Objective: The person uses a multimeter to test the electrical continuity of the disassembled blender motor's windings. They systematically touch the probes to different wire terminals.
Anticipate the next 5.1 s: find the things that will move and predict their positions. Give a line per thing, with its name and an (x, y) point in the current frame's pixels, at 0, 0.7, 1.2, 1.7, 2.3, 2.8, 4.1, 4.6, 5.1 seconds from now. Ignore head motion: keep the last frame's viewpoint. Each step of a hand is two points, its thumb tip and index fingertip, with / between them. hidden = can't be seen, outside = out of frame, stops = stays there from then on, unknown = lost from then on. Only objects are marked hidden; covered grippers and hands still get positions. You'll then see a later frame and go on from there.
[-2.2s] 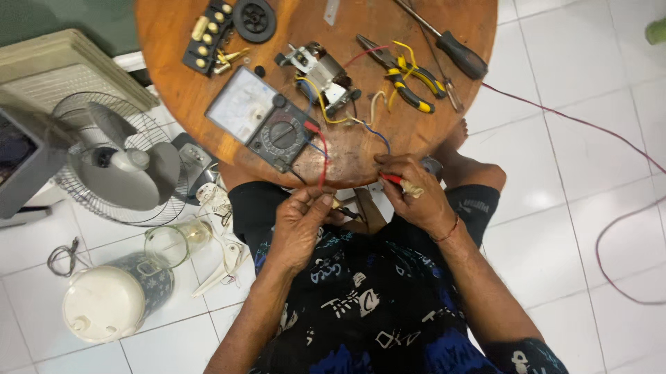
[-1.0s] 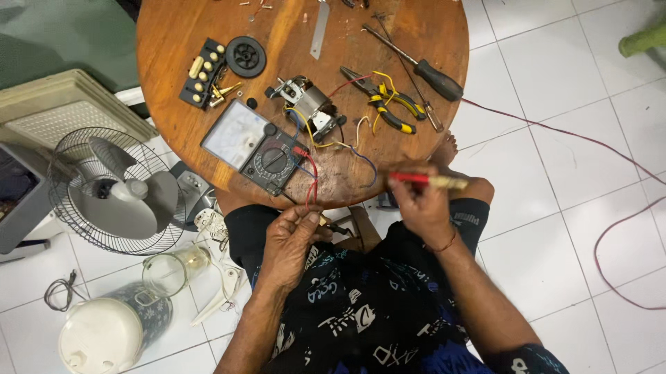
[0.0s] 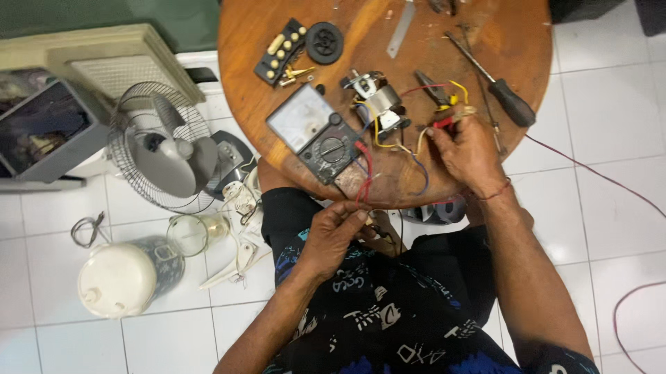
red multimeter probe: (451, 118) (503, 133) (495, 137) (495, 142) (520, 149) (545, 74) (469, 240) (482, 247) (458, 256)
analog multimeter: (315, 135) (315, 135) (315, 135) (315, 135) (315, 135) (315, 135) (315, 135) (314, 131) (296, 108)
left hand: (366, 211)/(371, 205) (357, 207)/(361, 204) (357, 207)/(361, 203) (360, 208)/(364, 205) (356, 209)/(361, 207) (356, 208)/(360, 204) (355, 211)/(358, 201) (349, 156)/(314, 120) (336, 143)/(318, 91)
right hand: (432, 128)/(436, 122) (456, 141)/(466, 137) (450, 140)/(458, 136) (447, 142)/(454, 139) (472, 143)/(484, 141) (491, 91)/(506, 82) (444, 248)/(434, 239) (460, 255)/(445, 249) (444, 251)/(441, 256)

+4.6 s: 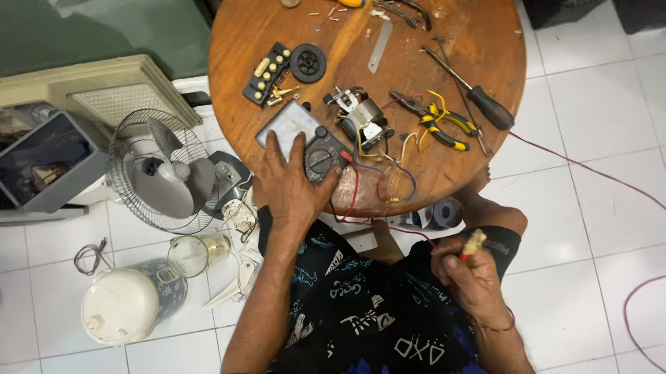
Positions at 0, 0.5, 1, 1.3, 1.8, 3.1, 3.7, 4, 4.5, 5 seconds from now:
red multimeter probe: (469, 247) (449, 258) (440, 262) (439, 230) (397, 231) hidden hidden hidden hidden hidden
analog multimeter: (302, 145) (283, 125) (287, 133) stops
blender motor with wires: (361, 116) (361, 116) (362, 115) (367, 132) (372, 136) (363, 129) (370, 139) stops
long clear-handled screwdriver: (465, 104) (465, 104) (465, 104) (465, 104) (465, 104) (465, 104) (465, 104) (465, 104) (471, 58) (461, 192)
black-handled screwdriver: (475, 92) (475, 92) (475, 92) (475, 92) (475, 92) (475, 92) (475, 92) (475, 92) (489, 74) (479, 84)
left hand: (336, 167)/(300, 135) (323, 156)/(302, 108) (342, 132)/(360, 94) (344, 141)/(364, 108) (365, 133)/(357, 131) (339, 142)/(341, 104) (355, 158)/(343, 139) (356, 156)/(344, 140) (362, 167)/(341, 140) (340, 153)/(353, 141)
right hand: (448, 256)/(434, 252) (435, 254)/(433, 259) (425, 263)/(419, 262) (423, 233)/(427, 235) (386, 237)/(386, 226) (378, 154)/(383, 122) (433, 151)/(439, 132) (478, 141)/(485, 125) (483, 75)/(488, 68) (468, 191)/(485, 177)

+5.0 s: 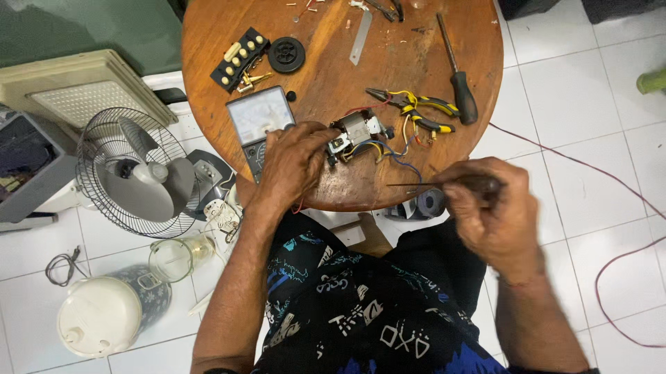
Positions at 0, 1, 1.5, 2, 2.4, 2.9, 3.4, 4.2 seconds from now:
long clear-handled screwdriver: (447, 184) (488, 169) (481, 168) (474, 175) (474, 183) (465, 201) (500, 189) (331, 114)
left hand: (325, 149)/(337, 136) (352, 153)/(352, 148) (351, 152)/(354, 148) (350, 153)/(354, 150) (350, 153)/(354, 151) (345, 151)/(348, 150) (342, 149)/(343, 144) (339, 146)/(343, 143)
right hand: (455, 183)/(470, 168) (387, 158)/(392, 156) (374, 154)/(376, 151) (372, 155)/(377, 152) (369, 152)/(374, 151) (369, 159)/(373, 160) (400, 160)/(401, 161) (363, 155)/(368, 150)

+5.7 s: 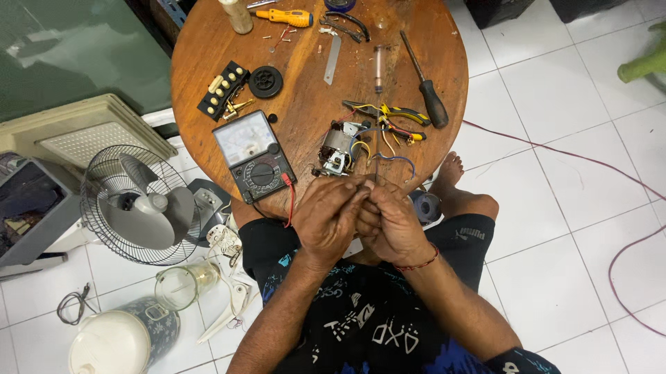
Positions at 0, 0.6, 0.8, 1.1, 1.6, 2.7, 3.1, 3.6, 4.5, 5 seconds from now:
blender motor with wires: (339, 146) (339, 146) (339, 146) (343, 143) (347, 147) (352, 164) (344, 169) (348, 169) (351, 165) (351, 164)
long clear-handled screwdriver: (378, 125) (403, 49) (410, 57) (413, 140) (408, 135) (371, 122) (360, 117) (376, 123) (465, 165) (455, 165)
small carbon brush with spring: (363, 187) (384, 82) (381, 80) (376, 77) stops
left hand: (368, 190)/(357, 188) (325, 195)/(299, 173) (353, 192)/(314, 154) (359, 172)/(325, 130) (345, 145)/(338, 145) (328, 161)/(343, 168) (330, 205)/(332, 206) (337, 194)/(332, 174) (351, 192)/(350, 181) (352, 189)/(352, 185)
right hand: (365, 184)/(369, 199) (399, 70)/(403, 77) (411, 80)/(410, 89) (409, 173)/(409, 183) (405, 185)/(402, 177) (367, 170)/(370, 158) (361, 167)/(363, 155) (379, 164)/(377, 157) (395, 182)/(404, 177) (384, 176)/(393, 173)

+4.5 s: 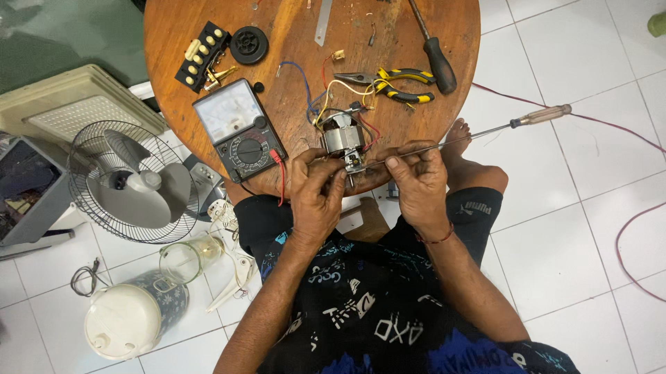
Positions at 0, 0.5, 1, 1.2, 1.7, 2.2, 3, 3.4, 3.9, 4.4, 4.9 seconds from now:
long clear-handled screwdriver: (470, 137) (459, 137) (458, 143) (461, 140) (460, 139) (473, 140) (477, 134) (506, 120) (327, 112) (397, 82) (409, 86)
left hand: (343, 170)/(342, 158) (344, 166)/(344, 162) (340, 166)/(340, 162) (341, 167)/(340, 163) (343, 167)/(342, 163) (343, 166)/(344, 160) (343, 166)/(346, 164) (337, 170)/(340, 167) (339, 174)/(342, 170) (352, 177)/(347, 166) (379, 171)/(372, 155)
right hand: (392, 158)/(402, 151) (380, 152)/(390, 147) (379, 156)/(384, 152) (378, 156)/(384, 150) (381, 155)/(392, 153) (380, 157)/(388, 154) (395, 149)/(402, 148) (414, 139)/(419, 135) (363, 158)/(363, 153) (387, 144)/(386, 143) (384, 151)/(389, 161)

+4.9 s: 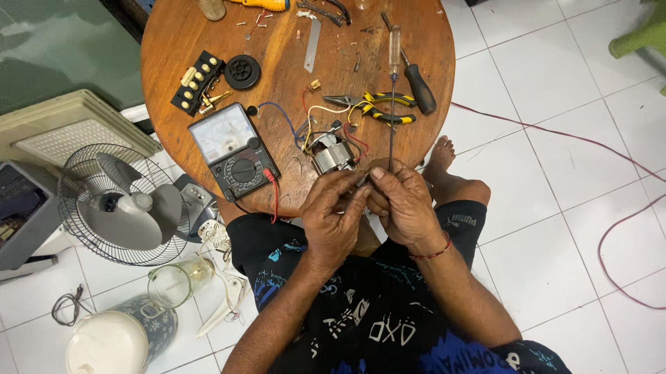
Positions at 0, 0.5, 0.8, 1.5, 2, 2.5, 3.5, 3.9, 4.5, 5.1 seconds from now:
blender motor with wires: (332, 156) (332, 156) (332, 156) (331, 156) (330, 153) (305, 151) (251, 162) (257, 186) (263, 180) (282, 159)
long clear-handled screwdriver: (392, 109) (379, 119) (387, 92) (400, 135) hidden hidden (323, 113) stops
yellow and black pliers: (367, 104) (367, 104) (367, 104) (367, 104) (367, 104) (355, 111) (346, 110) stops
small carbon brush with spring: (363, 179) (359, 183) (362, 144) (367, 63) (367, 63) (367, 63) hidden hidden hidden hidden
left hand: (368, 186)/(361, 172) (366, 184)/(352, 176) (351, 185)/(339, 180) (314, 170)/(304, 159) (327, 147)/(316, 150) (271, 141)/(303, 138) (172, 188)/(241, 124) (176, 210)/(216, 152) (219, 202)/(221, 158) (251, 166)/(267, 159)
right hand: (372, 168)/(377, 177) (368, 177)/(370, 189) (375, 148)/(379, 159) (375, 160)/(383, 158) (344, 180)/(348, 162) (393, 161)/(392, 149) (298, 207)/(305, 188) (310, 213)/(316, 208) (313, 208)/(319, 203) (330, 181)/(334, 179)

